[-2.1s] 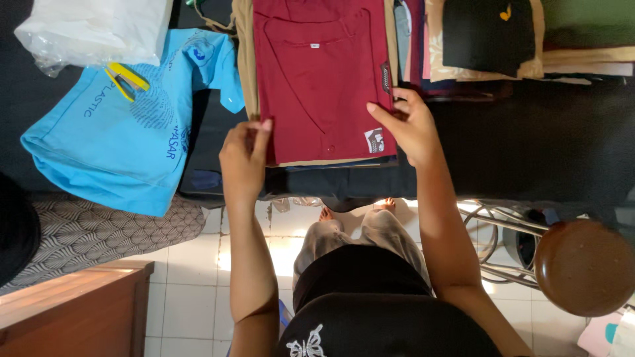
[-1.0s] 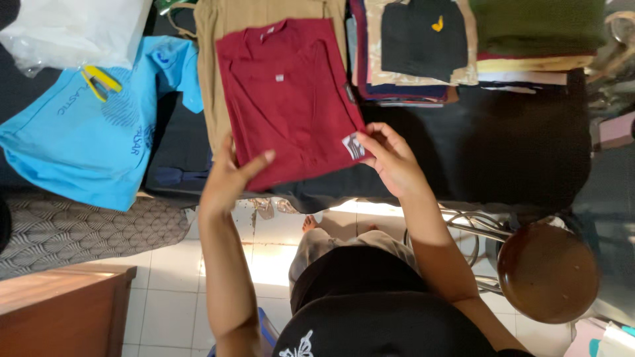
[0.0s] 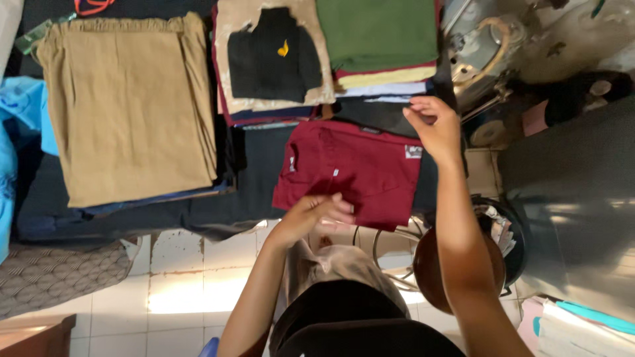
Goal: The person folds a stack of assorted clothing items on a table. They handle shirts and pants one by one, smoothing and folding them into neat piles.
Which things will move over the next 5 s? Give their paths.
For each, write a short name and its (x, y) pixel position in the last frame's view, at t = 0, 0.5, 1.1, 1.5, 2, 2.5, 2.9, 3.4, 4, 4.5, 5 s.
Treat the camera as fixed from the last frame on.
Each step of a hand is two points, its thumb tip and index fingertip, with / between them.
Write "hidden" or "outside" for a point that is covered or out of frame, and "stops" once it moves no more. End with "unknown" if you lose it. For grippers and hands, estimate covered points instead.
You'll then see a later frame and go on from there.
folded green pants: (377, 30) (377, 30) (395, 24) (399, 42) (395, 33) (143, 45) (150, 112) (107, 117) (121, 99) stops
left hand: (334, 196)/(349, 210) (378, 111)/(389, 95) (380, 97)/(383, 87) (378, 73)/(372, 69) (289, 47)/(291, 25) outside (105, 175)/(94, 154) (146, 139)/(106, 101) (201, 129)/(182, 93) (344, 149)/(354, 140) (365, 123)/(371, 106)
right hand: (406, 111)/(413, 101) (422, 83)/(429, 75) (468, 43)/(466, 37) (467, 82)/(465, 72) (478, 30)/outside (219, 40)/(216, 14) (226, 170)/(233, 153) (190, 137)/(193, 101) (269, 139)/(272, 116) (397, 98)/(404, 87) (415, 92)/(422, 83)

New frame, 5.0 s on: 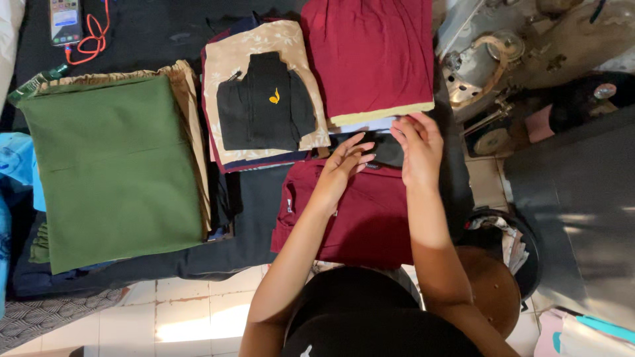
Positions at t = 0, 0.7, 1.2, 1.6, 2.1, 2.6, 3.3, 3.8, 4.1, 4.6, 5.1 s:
maroon pleated garment: (370, 55) (364, 59) (372, 82) (367, 154) (355, 173) (298, 209) (320, 234) stops
pale yellow towel: (382, 113) (382, 113) (382, 113) (382, 113) (382, 113) (382, 113) (382, 113) (351, 64) (346, 65) (380, 98) (180, 148)
left hand: (357, 155)/(364, 137) (354, 141)/(367, 130) (338, 126)/(334, 110) (336, 212)/(322, 180) (337, 198)/(304, 155) (312, 246)/(317, 251) (330, 213)/(348, 209) (326, 130)/(309, 111) (320, 118)/(308, 110) (272, 119)/(326, 110) unknown
right hand: (407, 121)/(414, 112) (411, 68)/(430, 83) (424, 101)/(429, 75) (417, 187)/(429, 153) (405, 178)/(415, 148) (351, 174)/(349, 150) (371, 137)/(377, 108) (381, 102)/(390, 64) (389, 90)/(396, 78) (435, 75)/(436, 42) (250, 135)/(262, 74)

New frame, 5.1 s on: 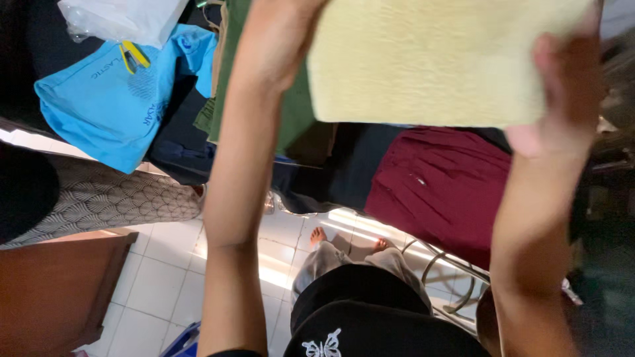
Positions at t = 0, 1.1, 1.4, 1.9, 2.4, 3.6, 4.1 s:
maroon pleated garment: (442, 188) (442, 188) (442, 188) (442, 188) (442, 188) (375, 175) (374, 170)
pale yellow towel: (437, 58) (315, 90) stops
small folded maroon shorts: (593, 103) (593, 103) (593, 103) (567, 88) outside (468, 197) (473, 202)
right hand: (529, 56)/(553, 7) (345, 149)/(356, 114) (503, 144)/(513, 127) (574, 119)/(569, 119) (628, 131)/outside (485, 178)/(491, 160) (478, 180)/(477, 164)

